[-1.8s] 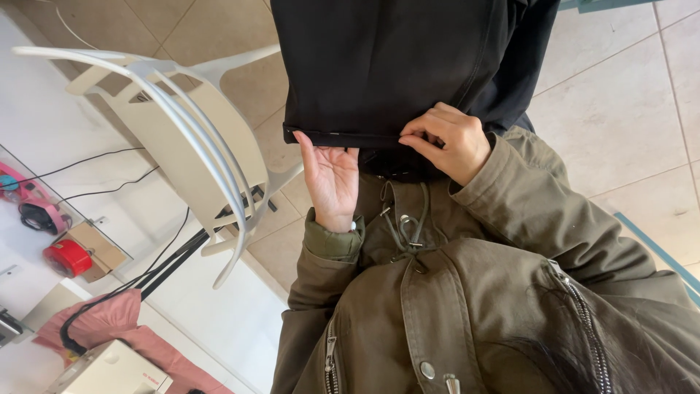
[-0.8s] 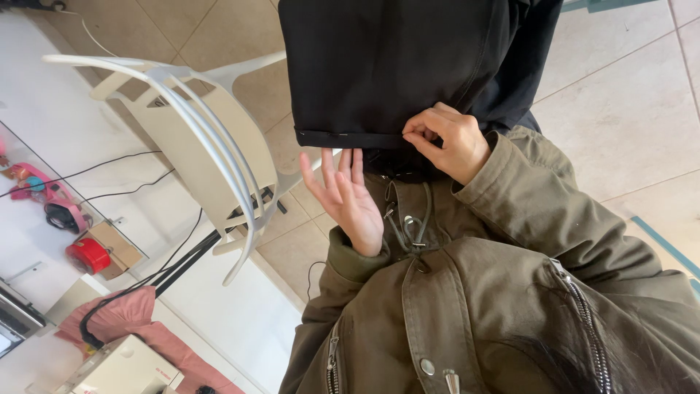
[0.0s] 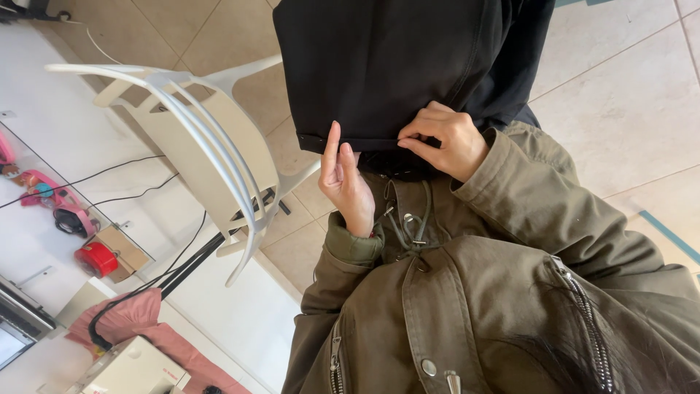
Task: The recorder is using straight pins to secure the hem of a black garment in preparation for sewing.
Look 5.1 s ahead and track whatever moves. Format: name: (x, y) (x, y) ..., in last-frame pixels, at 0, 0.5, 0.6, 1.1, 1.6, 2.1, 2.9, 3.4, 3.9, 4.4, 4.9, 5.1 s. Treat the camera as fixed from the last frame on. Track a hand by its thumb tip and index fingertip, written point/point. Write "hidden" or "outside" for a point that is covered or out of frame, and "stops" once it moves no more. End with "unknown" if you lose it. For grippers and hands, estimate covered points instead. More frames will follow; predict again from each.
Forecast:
left hand: (347, 146)/(334, 124) (354, 139)/(324, 118) (352, 140)/(321, 118) (352, 142)/(322, 120) (354, 142)/(323, 118) (370, 138)/(321, 113) (360, 140)/(314, 115) (362, 139)/(318, 113) (361, 140)/(319, 114) (379, 178)/(368, 167) (436, 146)/(431, 126) (434, 145)/(428, 129)
right hand: (403, 145)/(404, 138) (415, 141)/(412, 128) (440, 132)/(443, 123) (410, 145)/(411, 130) (403, 142)/(405, 133) (403, 138)/(403, 128) (458, 124)/(465, 118) (438, 142)/(445, 146) (453, 154)/(458, 151) (458, 140)/(465, 133) (455, 141)/(460, 132) (455, 139)/(459, 132)

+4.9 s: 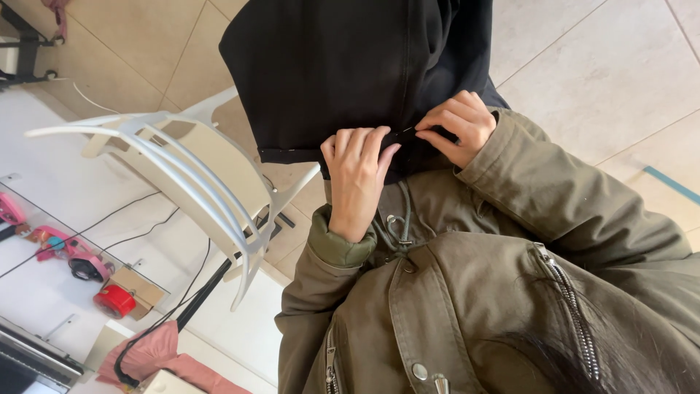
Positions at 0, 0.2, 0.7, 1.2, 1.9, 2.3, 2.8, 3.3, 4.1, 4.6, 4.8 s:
left hand: (398, 146)/(387, 128) (396, 145)/(386, 131) (394, 141)/(389, 133) (392, 140)/(389, 132) (372, 148)/(372, 127) (360, 152)/(359, 133) (360, 149)/(356, 141) (386, 148)/(386, 129) (382, 143)/(378, 135) (379, 147)/(374, 139) (380, 146)/(373, 142)
right hand: (421, 134)/(424, 126) (421, 133)/(423, 125) (419, 133)/(421, 125) (403, 148)/(402, 124) (400, 140)/(393, 126) (401, 139)/(395, 129) (400, 144)/(398, 132) stops

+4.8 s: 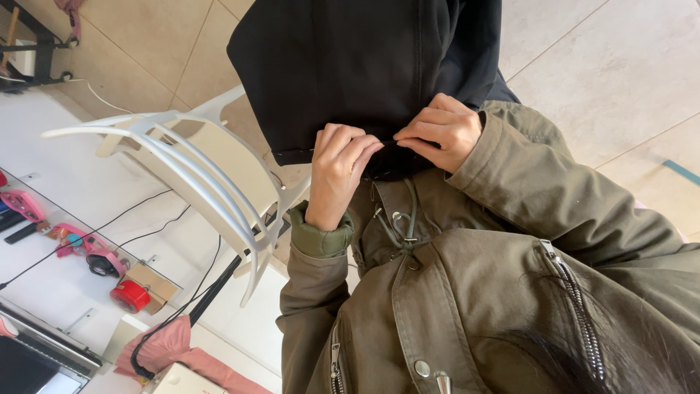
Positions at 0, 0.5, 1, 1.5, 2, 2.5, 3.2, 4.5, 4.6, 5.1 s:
left hand: (379, 145)/(373, 142) (385, 150)/(380, 139) (388, 148)/(384, 140) (375, 146)/(370, 140) (377, 171)/(387, 155) (323, 166)/(340, 141) (275, 170)/(281, 147) (268, 174)/(275, 152) (290, 185)/(297, 161) (375, 164)/(385, 162)

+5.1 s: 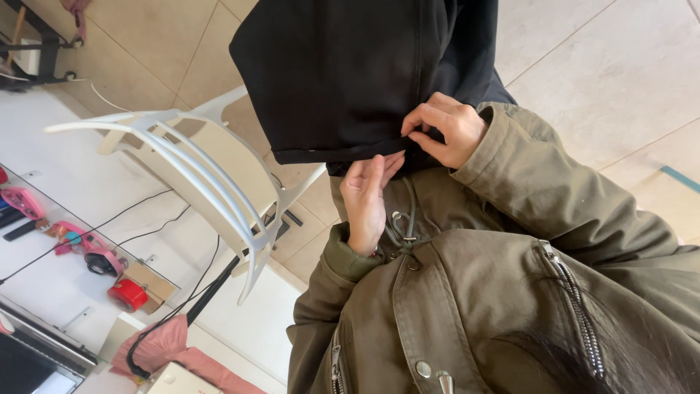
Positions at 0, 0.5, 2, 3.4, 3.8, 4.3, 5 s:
left hand: (377, 161)/(387, 158) (322, 164)/(342, 144) (353, 151)/(361, 155) (293, 172)/(279, 157) (307, 161)/(279, 142) (321, 155)/(276, 139) (263, 158)/(233, 144)
right hand: (413, 137)/(407, 130) (404, 140)/(405, 131) (394, 138)/(402, 129) (343, 160)/(340, 144) (339, 159)/(339, 151) (347, 151)/(348, 138) (357, 152)/(357, 144)

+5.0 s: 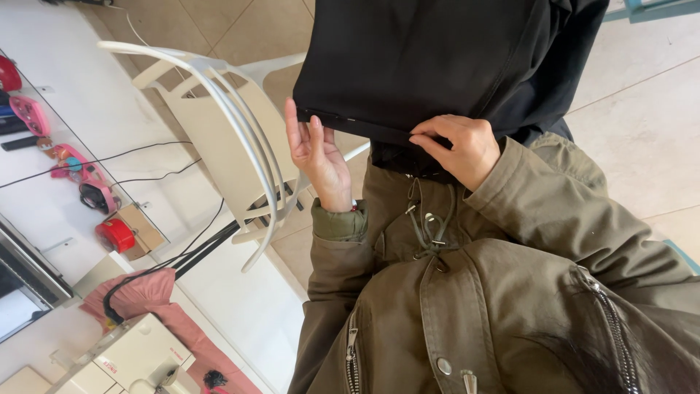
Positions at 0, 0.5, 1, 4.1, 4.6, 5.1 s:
black garment: (440, 72) (448, 73) (450, 75) (434, 80) (466, 52) (450, 76)
left hand: (314, 122)/(287, 101) (346, 136)/(331, 111) (357, 135)/(342, 113) (384, 133)/(339, 101) (403, 112)/(357, 76) (394, 134)/(344, 103)
right hand: (413, 140)/(416, 132) (411, 141)/(412, 130) (412, 151)/(399, 134) unknown

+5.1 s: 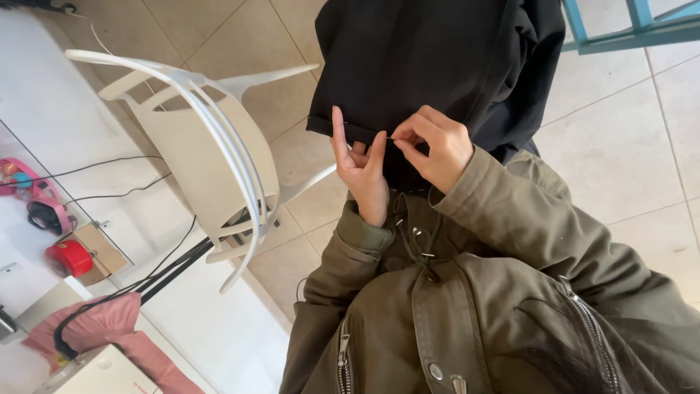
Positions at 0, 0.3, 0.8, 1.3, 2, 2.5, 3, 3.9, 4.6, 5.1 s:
left hand: (383, 133)/(335, 102) (377, 133)/(329, 106) (384, 136)/(338, 106) (388, 138)/(344, 107) (381, 132)/(336, 102) (389, 137)/(353, 111) (382, 132)/(342, 101) (354, 137)/(330, 105) (369, 147)/(362, 117) (352, 140)/(335, 105)
right hand: (398, 140)/(401, 133) (399, 140)/(403, 134) (403, 137)/(405, 132) (403, 137)/(405, 131) (403, 138)/(406, 134) (400, 137)/(406, 132) (400, 136)/(403, 131) (440, 133)/(452, 128) (446, 160)/(446, 138) (455, 176)/(483, 159)

